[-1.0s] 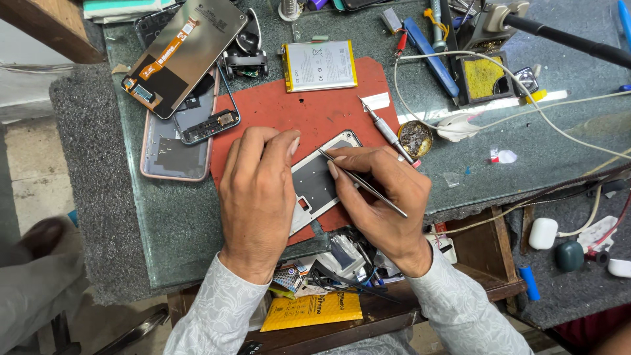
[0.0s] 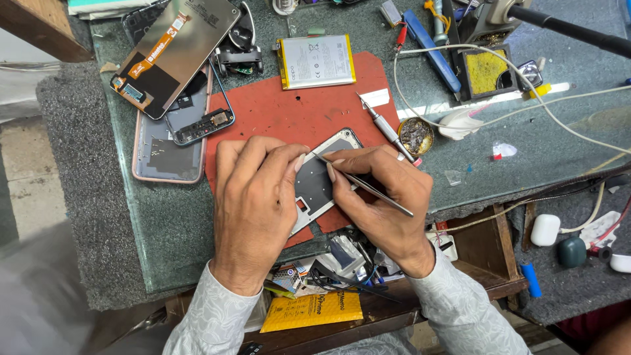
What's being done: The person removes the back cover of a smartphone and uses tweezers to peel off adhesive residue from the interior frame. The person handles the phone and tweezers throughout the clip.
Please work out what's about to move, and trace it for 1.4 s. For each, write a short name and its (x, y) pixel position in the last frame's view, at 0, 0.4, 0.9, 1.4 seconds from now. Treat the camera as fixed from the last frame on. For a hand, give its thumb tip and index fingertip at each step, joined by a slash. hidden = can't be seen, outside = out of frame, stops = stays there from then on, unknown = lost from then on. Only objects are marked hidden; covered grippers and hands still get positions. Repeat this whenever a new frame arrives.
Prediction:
metal tweezers: (364, 184) (361, 184) (371, 180) (378, 175)
right hand: (331, 172)/(340, 165) (330, 172)/(337, 166) (343, 159)/(350, 155) (349, 152)/(355, 149)

